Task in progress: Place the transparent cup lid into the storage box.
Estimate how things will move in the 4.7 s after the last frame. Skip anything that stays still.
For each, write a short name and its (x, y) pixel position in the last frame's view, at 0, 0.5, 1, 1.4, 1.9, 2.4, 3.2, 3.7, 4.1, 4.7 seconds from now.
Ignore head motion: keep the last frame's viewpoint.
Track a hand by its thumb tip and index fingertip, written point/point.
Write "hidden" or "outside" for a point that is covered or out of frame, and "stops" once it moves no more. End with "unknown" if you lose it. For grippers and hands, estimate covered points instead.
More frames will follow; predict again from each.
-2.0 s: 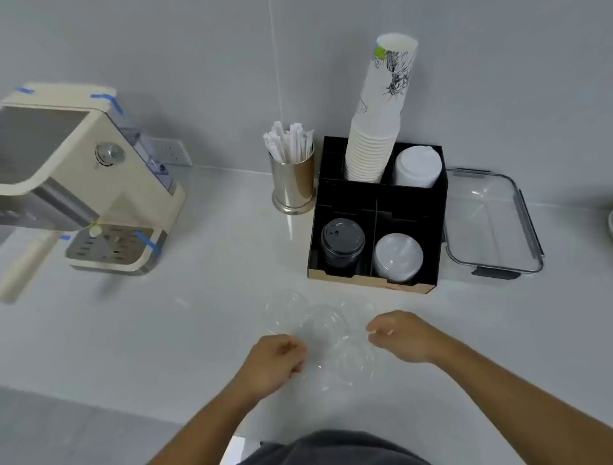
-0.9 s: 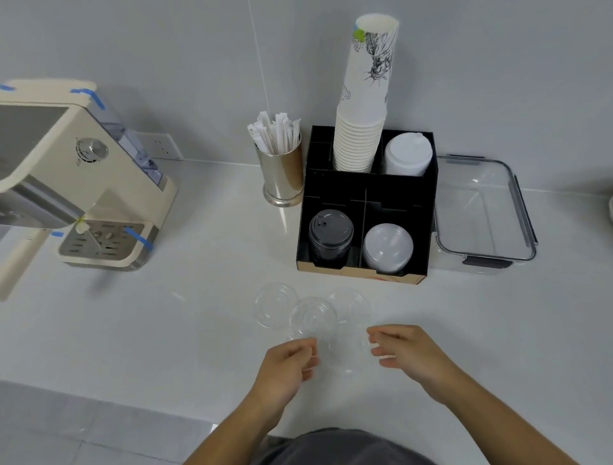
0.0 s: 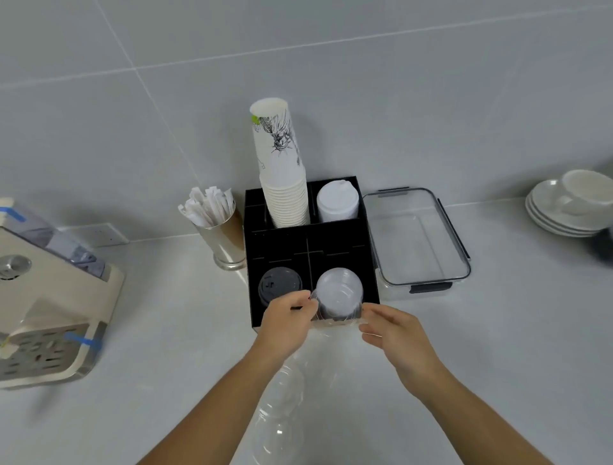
transparent cup lid: (280, 389) (280, 389) (280, 389) (280, 389) (280, 389) (280, 389) (279, 388) (275, 374) (292, 341) (334, 296)
left hand: (315, 299)/(319, 309) (341, 289)/(327, 288) (330, 273)/(328, 283) (330, 271)/(329, 279) (331, 273)/(322, 281) (274, 330)/(279, 336) (247, 400)/(250, 414) (251, 389)/(256, 385) (265, 355)/(273, 345) (304, 318)/(323, 305)
right hand: (363, 316)/(355, 318) (364, 301)/(355, 304) (374, 295)/(355, 298) (375, 294)/(360, 295) (372, 299)/(363, 302) (330, 337)/(323, 339) (296, 369)/(291, 382) (298, 358)/(280, 368) (317, 332)/(302, 332) (331, 315)/(343, 278)

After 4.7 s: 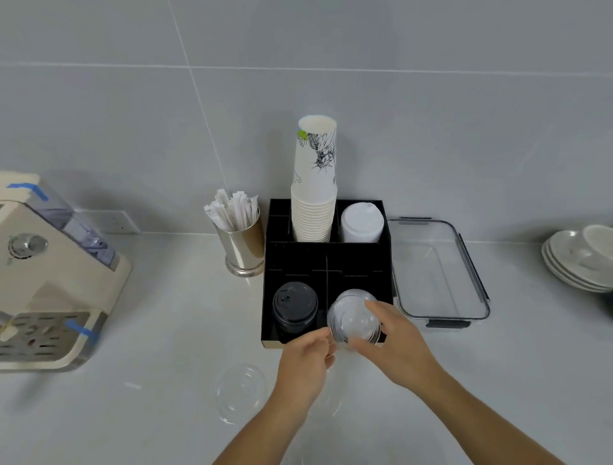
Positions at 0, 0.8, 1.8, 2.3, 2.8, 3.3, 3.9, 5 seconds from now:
transparent cup lid: (276, 459) (276, 459) (276, 459) (276, 459) (276, 459) (276, 459) (274, 454) (341, 353)
left hand: (321, 340)/(346, 330) (344, 326)/(359, 325) (339, 340)/(336, 337) (261, 397)/(269, 401) (228, 455)/(236, 457) outside outside (318, 358)/(323, 350)
right hand: (350, 340)/(362, 303) (342, 333)/(357, 303) (351, 322)/(366, 311) (357, 343)/(361, 321) (328, 414)/(328, 396) outside (299, 462)/(293, 452) (373, 369)/(367, 368)

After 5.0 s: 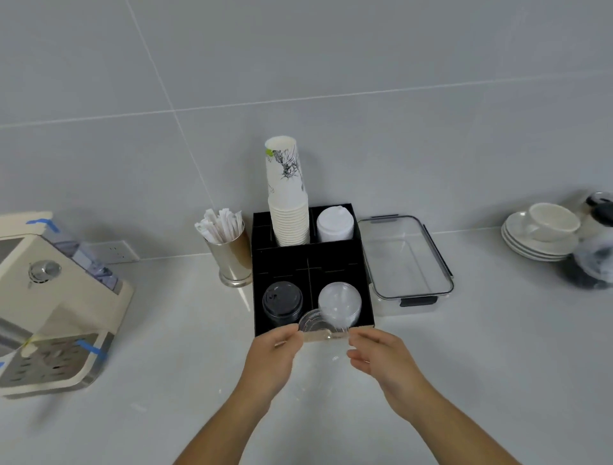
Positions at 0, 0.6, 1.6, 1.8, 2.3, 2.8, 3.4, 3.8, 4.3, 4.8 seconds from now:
transparent cup lid: (323, 332) (341, 304) stops
transparent cup lid: (321, 376) (321, 376) (321, 376) (321, 376) (321, 376) (321, 376) (321, 376) (312, 375) (315, 372) (335, 338)
left hand: (301, 334)/(305, 328) (328, 288)/(314, 298) (345, 314)/(335, 296) (344, 320)/(339, 294) (341, 321)/(336, 294) (335, 312)/(333, 281) (282, 378)/(287, 386) (288, 384)/(290, 392) (294, 380)/(295, 374) (316, 344)/(312, 341)
right hand: (349, 339)/(343, 337) (358, 322)/(354, 315) (360, 314)/(349, 314) (358, 312)/(346, 306) (358, 314)/(349, 315) (365, 314)/(354, 310) (339, 357)/(343, 364) (339, 367)/(339, 365) (336, 365)/(332, 358) (352, 329)/(351, 322)

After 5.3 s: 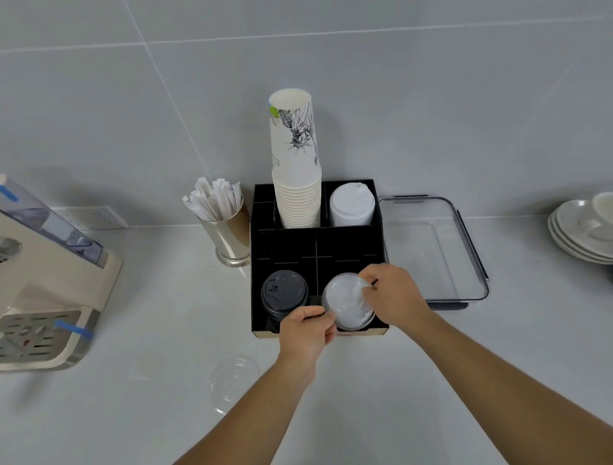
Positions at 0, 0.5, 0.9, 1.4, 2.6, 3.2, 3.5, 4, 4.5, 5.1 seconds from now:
transparent cup lid: (235, 384) (235, 384) (235, 384) (235, 384) (235, 384) (235, 384) (234, 385) (241, 378) (270, 346) (330, 312)
left hand: (333, 315)/(327, 311) (339, 309)/(335, 304) (331, 309)/(334, 319) (322, 312)/(341, 317) (195, 380)/(199, 383) (188, 391)/(180, 394) (190, 398)/(174, 401) (199, 387)/(192, 401) (237, 354)/(235, 344) (300, 315)/(307, 304)
right hand: (369, 288)/(358, 280) (357, 289)/(357, 279) (340, 304)/(357, 288) (341, 303)/(358, 288) (289, 357)/(297, 344) (245, 383)/(262, 370) (248, 390)/(256, 402) (256, 375)/(253, 383) (288, 349)/(282, 354) (358, 324)/(361, 308)

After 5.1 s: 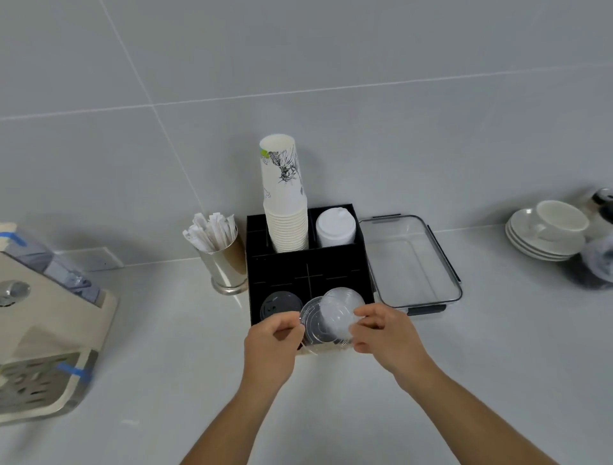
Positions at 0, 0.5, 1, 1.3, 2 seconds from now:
transparent cup lid: (326, 324) (344, 309) stops
left hand: (300, 328)/(305, 317) (322, 298)/(333, 298) (349, 313)/(332, 306) (348, 321)/(330, 313) (354, 323)/(333, 302)
right hand: (352, 330)/(354, 316) (363, 316)/(365, 308) (364, 318)/(365, 311) (364, 316)/(361, 310) (372, 320)/(364, 327)

